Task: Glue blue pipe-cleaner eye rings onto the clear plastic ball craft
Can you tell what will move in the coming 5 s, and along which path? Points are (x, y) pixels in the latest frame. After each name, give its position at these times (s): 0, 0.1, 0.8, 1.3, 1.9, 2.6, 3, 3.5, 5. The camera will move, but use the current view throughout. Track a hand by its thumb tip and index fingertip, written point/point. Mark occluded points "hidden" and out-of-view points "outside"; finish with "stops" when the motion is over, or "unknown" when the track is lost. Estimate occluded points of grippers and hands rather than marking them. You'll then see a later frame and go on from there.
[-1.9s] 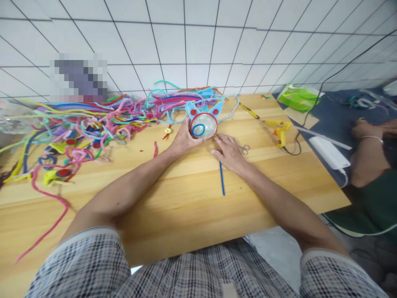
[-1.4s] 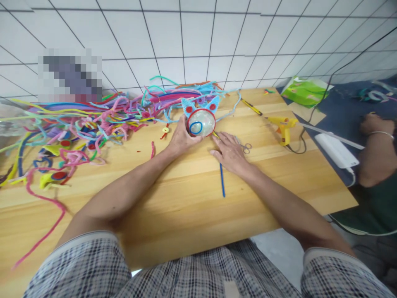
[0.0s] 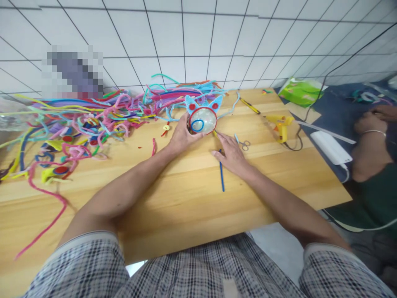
left hand: (206, 134)/(194, 116) (205, 134)/(194, 116) (204, 136)/(194, 115) (190, 117)/(187, 104) (157, 79)/(178, 86) (238, 217)/(236, 216) (237, 218)/(234, 219) (236, 219)/(233, 221) (240, 224)/(233, 224)
right hand: (212, 151)/(212, 134) (212, 151)/(212, 133) (213, 150)/(212, 133) (212, 148)/(212, 133) (211, 143)/(212, 132) (214, 145)/(216, 133) (214, 145)/(216, 133) (214, 146)/(216, 133) (218, 151)/(219, 135)

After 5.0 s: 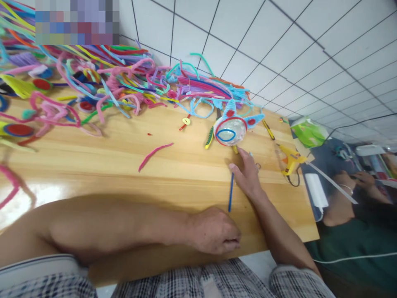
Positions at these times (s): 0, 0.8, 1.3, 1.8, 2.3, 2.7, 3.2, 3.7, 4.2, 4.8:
left hand: (237, 248)/(228, 246) (236, 247)/(227, 246) (240, 234)/(232, 237) (223, 163)/(218, 154) (221, 142)/(209, 112) (223, 143)/(213, 117) (222, 143)/(211, 117) (221, 144)/(214, 118) (220, 142)/(214, 118) (221, 145)/(216, 115)
right hand: (230, 164)/(235, 147) (229, 164)/(235, 148) (224, 161)/(229, 145) (231, 150)/(236, 138) (232, 142)/(240, 129) (228, 144)/(232, 131) (225, 145)/(230, 131) (224, 146)/(232, 131) stops

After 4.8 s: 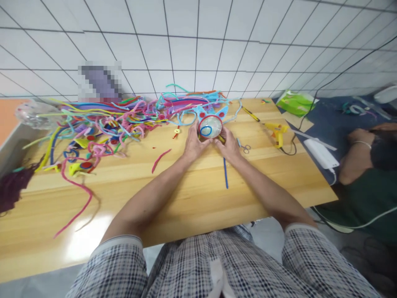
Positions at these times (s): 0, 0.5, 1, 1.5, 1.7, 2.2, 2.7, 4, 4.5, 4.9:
left hand: (212, 140)/(199, 119) (212, 140)/(201, 120) (211, 139)/(201, 120) (211, 139)/(200, 120) (211, 140)/(200, 120) (211, 139)/(200, 120) (213, 139)/(202, 120) (204, 131)/(202, 120) stops

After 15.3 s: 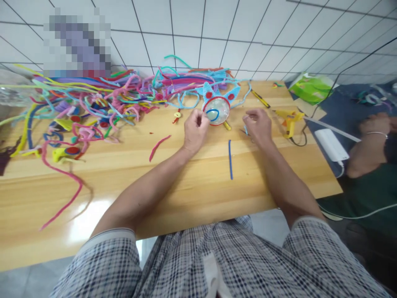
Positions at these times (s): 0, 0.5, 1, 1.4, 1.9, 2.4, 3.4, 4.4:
dark blue pipe cleaner: (230, 159) (230, 159) (230, 159) (230, 159) (230, 159) (230, 160) (237, 137) (230, 154)
small metal scissors: (251, 136) (250, 136) (252, 135) (250, 138) (257, 126) (261, 131) stops
left hand: (203, 111)/(201, 121) (218, 116)/(214, 120) (212, 147)/(215, 149) (217, 151)/(218, 155) (220, 156)/(221, 159) (218, 152)/(219, 155) (215, 139)/(207, 143) (224, 145)/(218, 144)
right hand: (243, 116)/(244, 113) (243, 120)/(243, 124) (248, 131)/(247, 131) (251, 140)/(253, 144) (256, 126)/(256, 127) (226, 148)/(227, 152) (239, 129)/(238, 129) (224, 142)/(225, 142)

